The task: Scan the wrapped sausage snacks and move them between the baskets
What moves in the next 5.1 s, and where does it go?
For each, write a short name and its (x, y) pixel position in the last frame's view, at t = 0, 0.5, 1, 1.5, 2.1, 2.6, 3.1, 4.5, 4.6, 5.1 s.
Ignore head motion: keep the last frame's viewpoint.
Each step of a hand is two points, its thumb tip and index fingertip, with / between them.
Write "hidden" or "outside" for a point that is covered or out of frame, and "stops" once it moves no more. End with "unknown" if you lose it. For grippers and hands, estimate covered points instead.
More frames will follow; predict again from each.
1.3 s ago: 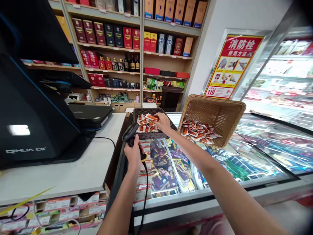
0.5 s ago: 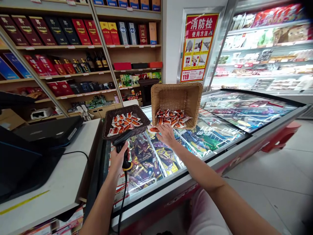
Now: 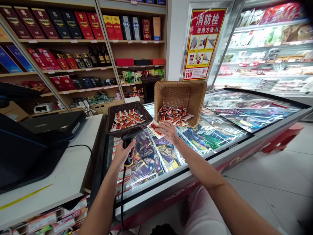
black handheld barcode scanner: (130, 137) (134, 137) (100, 136) (91, 141) (98, 140) (132, 137) (133, 137) (87, 140) (88, 140) (95, 139)
wrapped sausage snack: (156, 129) (157, 129) (182, 107) hidden hidden hidden hidden hidden hidden hidden
wrapped sausage snack: hidden hidden hidden hidden (129, 113) (159, 123) (156, 124) (175, 102) (173, 105) (174, 105)
right hand: (159, 130)/(154, 131) (159, 130)/(154, 130) (183, 108)/(183, 105) (122, 121)/(127, 121) (126, 119)/(126, 115) (158, 124)/(161, 122) (156, 124)/(159, 122) (169, 101)/(171, 99) (162, 102)/(165, 99) (121, 128)/(124, 125)

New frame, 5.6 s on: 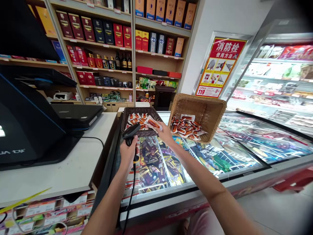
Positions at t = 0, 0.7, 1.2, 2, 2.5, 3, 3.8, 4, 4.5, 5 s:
black handheld barcode scanner: (131, 134) (148, 138) (148, 138) (128, 130) (123, 134) (127, 134) (145, 138) (147, 138) (148, 138) (142, 137)
wrapped sausage snack: (154, 123) (166, 131) (166, 131) hidden hidden hidden hidden hidden hidden hidden
wrapped sausage snack: hidden hidden hidden hidden hidden hidden (170, 130) (169, 131) (169, 131) (187, 129)
left hand: (139, 136)/(134, 142) (156, 143)/(148, 148) (156, 143)/(148, 150) (137, 132)/(131, 136) (132, 134)/(128, 140) (134, 135)/(131, 142) (153, 142)/(146, 147) (154, 143)/(147, 150) (156, 143)/(147, 149) (151, 139)/(144, 144)
right hand: (155, 127)/(154, 123) (167, 134)/(167, 130) (167, 134)/(167, 130) unknown

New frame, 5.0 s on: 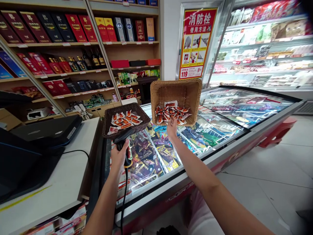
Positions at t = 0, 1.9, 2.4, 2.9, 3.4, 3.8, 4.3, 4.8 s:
black handheld barcode scanner: (122, 140) (90, 147) (90, 145) (92, 143) (123, 140) (126, 140) (131, 140) (108, 140)
wrapped sausage snack: hidden hidden hidden (108, 122) (150, 123) (153, 124) (157, 124) (170, 122)
left hand: (131, 140)/(127, 146) (97, 143)/(99, 149) (99, 142)/(100, 148) (100, 142)/(101, 149) (132, 141)/(129, 149) (135, 141)/(131, 149) (140, 144)/(135, 151) (116, 139)/(114, 146)
right hand: (170, 120)/(170, 118) (97, 138)/(107, 136) (105, 135)/(105, 131) (109, 127)/(109, 125) (158, 122)/(158, 124) (160, 123)/(159, 125) (165, 120)/(164, 124) (168, 121)/(169, 115)

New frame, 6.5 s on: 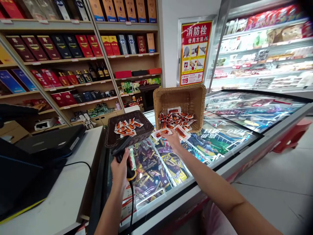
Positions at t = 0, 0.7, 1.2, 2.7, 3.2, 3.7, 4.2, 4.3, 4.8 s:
black handheld barcode scanner: (121, 149) (136, 149) (118, 148) hidden (134, 149) (139, 150) (137, 150) (131, 150) (91, 161)
wrapped sausage snack: (161, 133) (162, 133) (175, 128) hidden hidden hidden hidden hidden hidden
wrapped sausage snack: hidden hidden hidden (158, 135) (167, 134) (162, 138) (171, 131) (174, 131) hidden
left hand: (132, 149)/(128, 156) (145, 153)/(141, 163) (126, 148)/(123, 155) unknown
right hand: (159, 133)/(165, 132) (162, 131)/(166, 134) (174, 129)/(178, 126) (157, 138)/(160, 135) (159, 136)/(163, 134) (157, 136)/(160, 135) (167, 132)/(170, 130) (172, 132)/(174, 129) (140, 126)/(139, 125)

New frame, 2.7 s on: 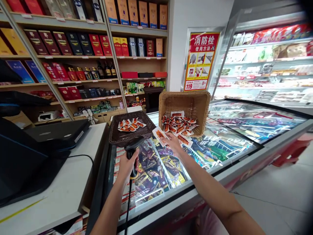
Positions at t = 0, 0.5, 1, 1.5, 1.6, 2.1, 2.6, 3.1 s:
black handheld barcode scanner: hidden (137, 146) (143, 148) (140, 147) (135, 147) (96, 153) (101, 150) (125, 145)
wrapped sausage snack: (160, 135) (170, 135) (164, 138) (173, 133) (176, 133) hidden hidden hidden
right hand: (160, 138)/(163, 135) (162, 136)/(165, 135) (160, 136)/(162, 136) (169, 133)/(172, 132) (173, 133)/(176, 131) (143, 125)/(142, 124) unknown

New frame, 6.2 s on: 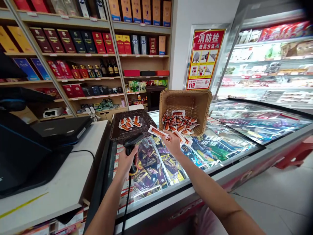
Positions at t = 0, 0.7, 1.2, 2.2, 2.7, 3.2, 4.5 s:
black handheld barcode scanner: hidden (138, 143) (129, 143) (111, 144) (114, 143) hidden (125, 142)
wrapped sausage snack: (158, 133) (160, 134) (170, 136) hidden hidden hidden hidden
wrapped sausage snack: hidden hidden hidden hidden (138, 120) (161, 133) (161, 143)
right hand: (161, 136)/(161, 133) (162, 136)/(163, 133) (173, 135)/(174, 133) unknown

